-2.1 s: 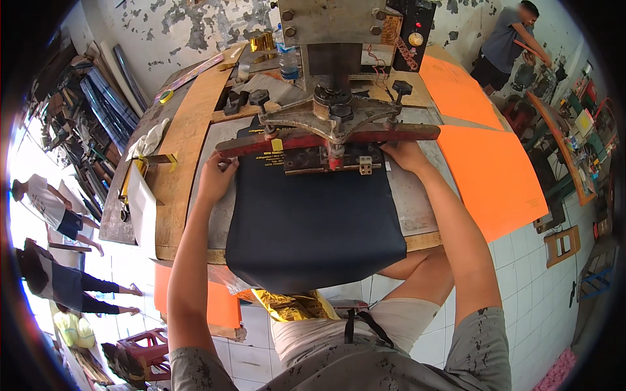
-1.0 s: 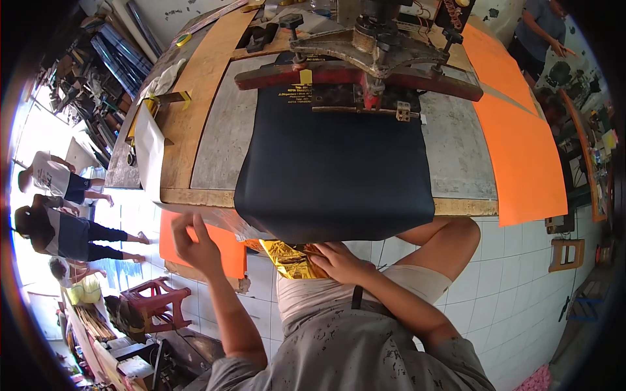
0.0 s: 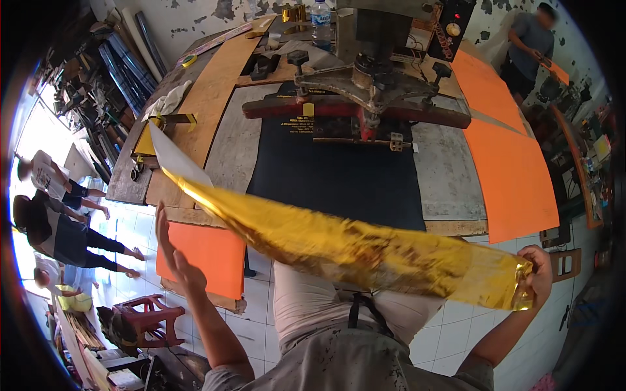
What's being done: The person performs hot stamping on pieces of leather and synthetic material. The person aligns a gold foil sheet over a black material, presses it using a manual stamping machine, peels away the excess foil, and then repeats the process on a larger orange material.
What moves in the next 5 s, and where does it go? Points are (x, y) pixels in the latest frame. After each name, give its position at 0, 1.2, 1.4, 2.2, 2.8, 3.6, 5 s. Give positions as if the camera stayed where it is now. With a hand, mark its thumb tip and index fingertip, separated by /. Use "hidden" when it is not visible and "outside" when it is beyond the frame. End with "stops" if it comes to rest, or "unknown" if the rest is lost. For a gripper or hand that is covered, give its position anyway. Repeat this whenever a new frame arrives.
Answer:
long gold foil strip: (328, 244) (343, 154) (341, 150) (347, 146) (329, 138) (327, 138) (346, 144)
left hand: (174, 248)/(163, 210) (235, 151)/(233, 128) (236, 145)/(236, 121) (216, 150)/(217, 126) (228, 145)/(229, 123) (226, 143)/(228, 119) (277, 226)/(276, 203)
right hand: (525, 276)/(521, 254) (517, 164)/(526, 164) (516, 149)/(522, 150) (468, 149)/(484, 139) (473, 146)/(488, 137) (482, 148)/(496, 139) (422, 185)/(422, 169)

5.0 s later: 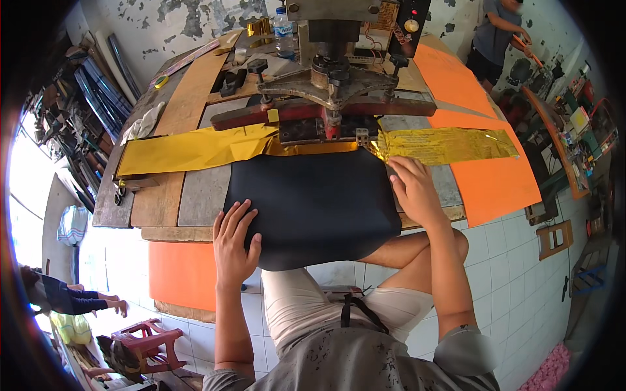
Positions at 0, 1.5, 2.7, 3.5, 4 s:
long gold foil strip: (315, 149) (295, 248) (278, 271) (200, 326) (146, 191)
left hand: (257, 234)/(254, 212) (258, 234)/(251, 210) (247, 243)/(242, 231) (148, 293)/(136, 284) (139, 312)/(131, 307)
right hand: (394, 178)/(392, 164) (312, 341)/(289, 324) (297, 378)/(267, 376) (330, 348)/(312, 343) (423, 229)/(428, 218)

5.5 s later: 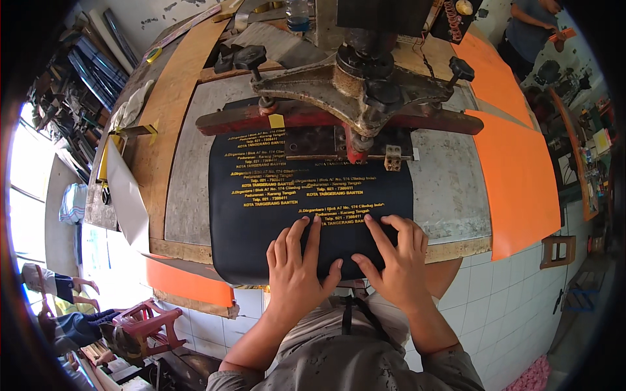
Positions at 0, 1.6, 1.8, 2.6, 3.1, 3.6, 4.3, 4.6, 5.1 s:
black leather sheet with gold lettering: (311, 195) (308, 196) (308, 196) (308, 201) (315, 211) (316, 308) (117, 106) (154, 24) (149, 88)
left hand: (334, 263)/(319, 222) (334, 269)/(310, 224) (335, 269)/(311, 223) (260, 280)/(241, 264) (243, 291)/(237, 278) (251, 384)/(181, 332) (37, 172)/(39, 146) (101, 70)/(111, 73) (125, 259)/(122, 257)
right hand: (356, 258)/(371, 220) (351, 250)/(359, 216) (346, 247)/(357, 212) (336, 242)/(340, 211) (341, 252)/(348, 236) (378, 382)/(373, 379) (405, 289)/(422, 268) (393, 282)/(406, 261) (389, 287)/(397, 272)

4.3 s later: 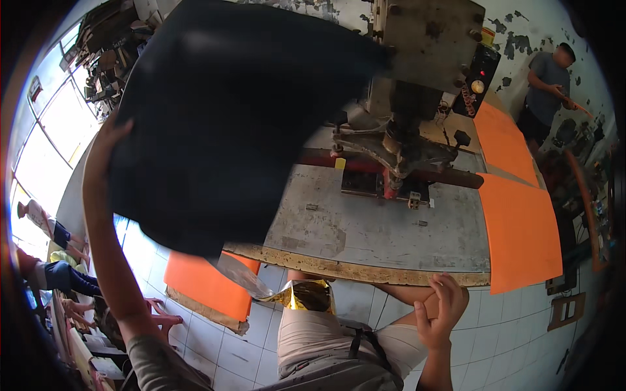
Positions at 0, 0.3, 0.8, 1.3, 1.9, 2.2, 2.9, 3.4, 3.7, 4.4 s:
black leather sheet with gold lettering: (225, 112) (246, 58) (231, 111) stops
large orange sheet: (205, 283) (205, 283) (205, 283) (205, 283) (205, 278) (204, 275) (256, 318) (359, 265) (362, 272) (357, 257)
left hand: (133, 122)/(135, 105) (193, 77)/(199, 84) (164, 241)/(159, 240) (251, 304)/(242, 297) (215, 292)/(217, 298) (187, 294)/(189, 301) (237, 322)/(193, 321) (214, 260)/(216, 251) (208, 258)/(207, 239) (251, 202)/(252, 192)
right hand: (416, 303)/(430, 284) (405, 303)/(418, 286) (401, 309)/(409, 297) (372, 307)/(377, 297) (322, 323)/(320, 313) (265, 338)/(260, 324) (283, 307)/(271, 293) (454, 250)/(447, 237) (464, 276)/(466, 257) (449, 218)/(450, 210)

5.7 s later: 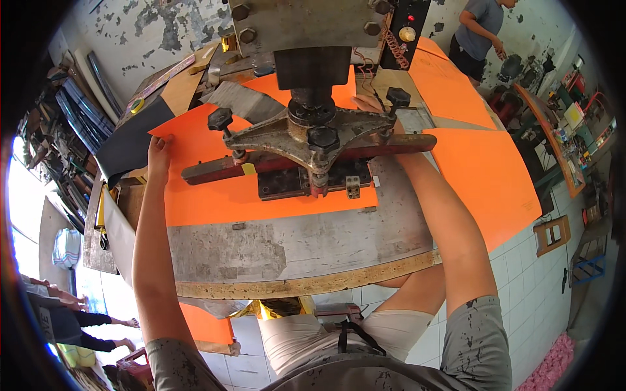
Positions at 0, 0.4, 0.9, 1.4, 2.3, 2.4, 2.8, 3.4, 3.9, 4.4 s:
long gold foil strip: (240, 309) (240, 309) (240, 309) (240, 309) (240, 309) (240, 309) (240, 309) (199, 339) (251, 311) (275, 252)
large orange sheet: (269, 161) (267, 164) (266, 167) (260, 169) (251, 172) stops
left hand: (170, 134)/(168, 129) (188, 210)/(182, 190) (213, 250)/(208, 228) (215, 252)/(208, 230) (231, 253)/(223, 225) (229, 252)/(223, 226) (197, 304)/(184, 301) (192, 331)/(189, 328) (285, 351)/(264, 314) (170, 236)/(158, 215)
right hand: (360, 127)/(354, 99) (392, 200)/(387, 180) (379, 235)/(380, 200) (379, 236)/(377, 206) (380, 235)/(380, 205) (380, 232)/(380, 205) (301, 332)/(288, 320) (303, 334)/(297, 325) (444, 337)/(452, 324) (477, 261)/(478, 264)

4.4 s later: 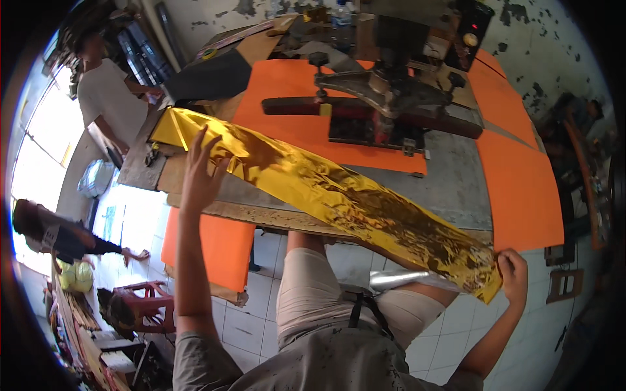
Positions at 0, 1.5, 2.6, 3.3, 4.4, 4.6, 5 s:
long gold foil strip: (328, 191) (352, 156) (358, 154) (358, 154) (367, 153) (373, 160) (371, 182)
left hand: (228, 159)/(222, 137) (234, 137)/(232, 121) (225, 173)/(220, 149) (285, 231)/(264, 202) (247, 156)/(245, 139) (249, 155)/(247, 138) (247, 146)/(243, 127)
right hand: (500, 257)/(500, 263) (483, 149)/(488, 155) (477, 177)/(487, 164) (434, 199)/(438, 182) (427, 202)/(433, 181) (406, 233)/(412, 209) (381, 273)/(388, 250)

